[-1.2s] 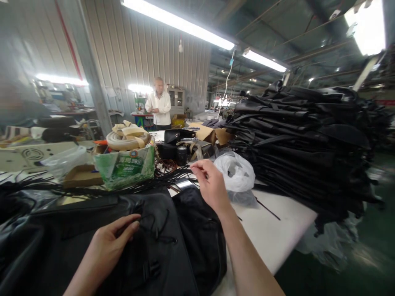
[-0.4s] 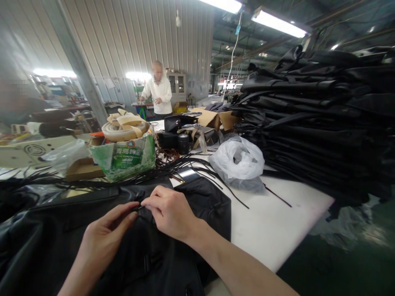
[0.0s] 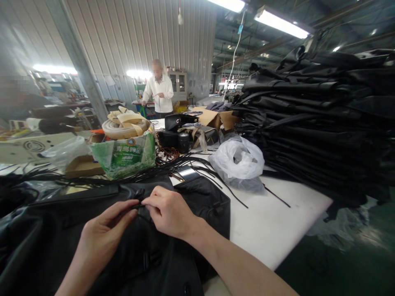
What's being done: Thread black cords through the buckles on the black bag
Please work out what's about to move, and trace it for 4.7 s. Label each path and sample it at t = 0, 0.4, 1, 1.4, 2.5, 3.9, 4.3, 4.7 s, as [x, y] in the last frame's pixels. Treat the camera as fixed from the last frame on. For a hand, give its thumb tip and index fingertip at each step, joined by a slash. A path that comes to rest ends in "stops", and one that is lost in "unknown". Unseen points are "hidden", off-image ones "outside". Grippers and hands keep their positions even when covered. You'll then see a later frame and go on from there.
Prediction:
black cord: [141, 210] [141, 208] [140, 208] [140, 209] [141, 215] hidden [130, 219] [139, 216]
left hand: [138, 211]/[137, 202] [137, 212]/[137, 203] [137, 211]/[138, 202] [137, 210]/[139, 202] [137, 210]/[139, 203] [145, 202]/[143, 196] [137, 206]/[138, 204] [134, 213]/[138, 206]

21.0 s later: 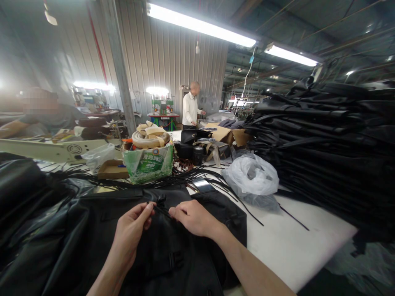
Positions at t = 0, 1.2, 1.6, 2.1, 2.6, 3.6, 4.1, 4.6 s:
black cord: [162, 212] [159, 225] [163, 221] stops
left hand: [156, 204]/[155, 206] [132, 196]/[136, 200] [125, 196]/[140, 200] [126, 196]/[141, 201] [128, 197]/[143, 202] [131, 196]/[145, 202] [133, 194]/[145, 202] [139, 197]/[144, 203]
right hand: [168, 211]/[176, 224] [173, 240]/[172, 224] [176, 228]/[173, 222] [178, 227]/[173, 222] [175, 228]/[172, 222] [175, 229]/[174, 222] [176, 229]/[173, 223] [177, 247]/[172, 219]

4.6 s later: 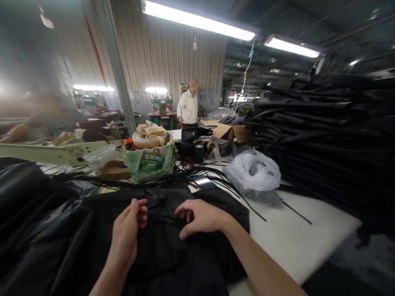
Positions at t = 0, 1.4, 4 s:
black cord: [165, 220] [169, 218] [172, 226]
small black cord lock: hidden [184, 219] [181, 226]
left hand: [141, 195]/[147, 201] [156, 211]/[157, 214] [155, 203]/[147, 206]
right hand: [180, 244]/[175, 217] [178, 239]/[176, 217] [196, 188]/[194, 188]

